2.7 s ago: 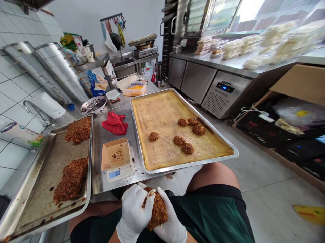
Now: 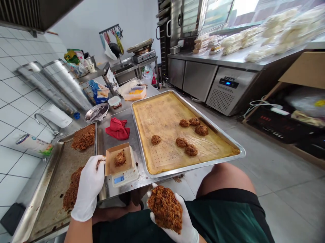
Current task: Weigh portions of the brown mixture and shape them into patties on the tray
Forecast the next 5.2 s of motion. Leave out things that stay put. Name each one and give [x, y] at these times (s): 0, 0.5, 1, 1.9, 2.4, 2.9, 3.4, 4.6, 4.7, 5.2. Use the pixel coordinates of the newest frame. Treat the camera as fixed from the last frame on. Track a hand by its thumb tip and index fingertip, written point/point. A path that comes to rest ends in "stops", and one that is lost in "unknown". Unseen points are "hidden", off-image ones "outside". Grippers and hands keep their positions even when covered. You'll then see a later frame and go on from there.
left hand: [103, 161]/[106, 159] [97, 169]/[98, 163] [118, 160]/[120, 155] [117, 158]/[120, 159] [117, 161]/[120, 156] [111, 165]/[119, 161] [118, 161]/[118, 161] [153, 203]/[160, 200] [155, 206]/[163, 203] [119, 158]/[122, 155]
right hand: [174, 193]/[159, 187] [168, 191]/[156, 189] stops

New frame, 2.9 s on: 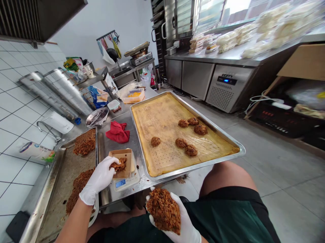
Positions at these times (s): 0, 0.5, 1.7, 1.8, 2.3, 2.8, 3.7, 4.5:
left hand: [111, 169]/[119, 165] [118, 165]/[118, 165] [154, 206]/[161, 203] [156, 210]/[163, 206] [119, 162]/[122, 159] [122, 161]/[124, 163] [156, 207]/[163, 207] [121, 164]/[125, 157]

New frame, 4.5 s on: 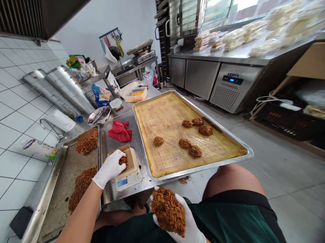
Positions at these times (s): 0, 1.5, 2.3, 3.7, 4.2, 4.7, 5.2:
large lump of brown mixture: [168, 211] [167, 210] [167, 211] [168, 211] [173, 222] [162, 218] [165, 224]
small brown patty: [123, 161] [121, 169] [118, 179] [159, 144] [177, 123] stops
left hand: [123, 163]/[128, 157] [118, 163]/[122, 160] [118, 166]/[123, 163] [163, 139]/[161, 138] [168, 219]/[163, 194] [158, 204]/[158, 198] [154, 205]/[158, 208]
right hand: [173, 193]/[160, 192] [171, 193]/[160, 193] [171, 193]/[159, 193] [173, 193]/[158, 195] [180, 196]/[158, 202] [162, 202]/[153, 199] [167, 207]/[154, 202]

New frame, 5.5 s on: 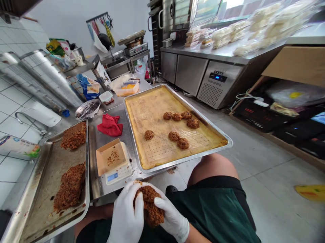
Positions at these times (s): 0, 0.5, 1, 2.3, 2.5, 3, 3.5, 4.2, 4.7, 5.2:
large lump of brown mixture: [151, 205] [153, 212] [154, 206] [158, 201] [157, 206] [155, 200] [155, 199] [155, 199] [159, 200] [155, 199]
small brown patty: hidden [133, 197] [114, 179] [109, 156] [109, 156] [111, 157] [114, 156] [109, 155] stops
left hand: [138, 194]/[141, 183] [140, 188]/[136, 197] [120, 174]/[120, 173] [144, 203]/[155, 188] [144, 203]/[155, 188] [105, 156]/[108, 154] [110, 157]/[112, 158] [121, 170]/[124, 168] [148, 199]/[153, 200] [106, 153]/[112, 146]
right hand: [155, 200]/[144, 185] [156, 205]/[142, 190] [160, 194]/[146, 187] [159, 188]/[151, 190] [159, 191]/[149, 193] [159, 185]/[147, 183] [159, 184]/[146, 182] [159, 185]/[147, 184] [161, 184]/[151, 182] [159, 184]/[147, 183]

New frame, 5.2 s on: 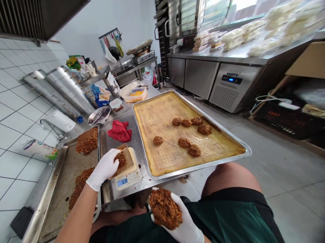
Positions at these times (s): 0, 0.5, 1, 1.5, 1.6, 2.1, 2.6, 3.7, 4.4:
left hand: [116, 158]/[122, 151] [120, 162]/[125, 161] [112, 158]/[115, 160] [116, 163]/[118, 162] [116, 163]/[118, 163] [114, 162]/[116, 161] [111, 156]/[112, 155] [153, 203]/[158, 208] [139, 190]/[139, 180]

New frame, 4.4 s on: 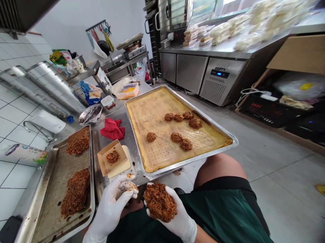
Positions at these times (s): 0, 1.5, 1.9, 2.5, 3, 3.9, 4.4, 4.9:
small brown patty: [113, 157] [111, 160] [103, 158] [100, 168] [104, 170] [102, 172] [106, 175] [92, 175]
left hand: [132, 189]/[133, 179] [113, 157]/[116, 156] [105, 148]/[108, 152] [100, 156]/[103, 158] [110, 163]/[104, 159] [98, 160]/[107, 163] [109, 165]/[110, 164] [93, 167]/[95, 165]

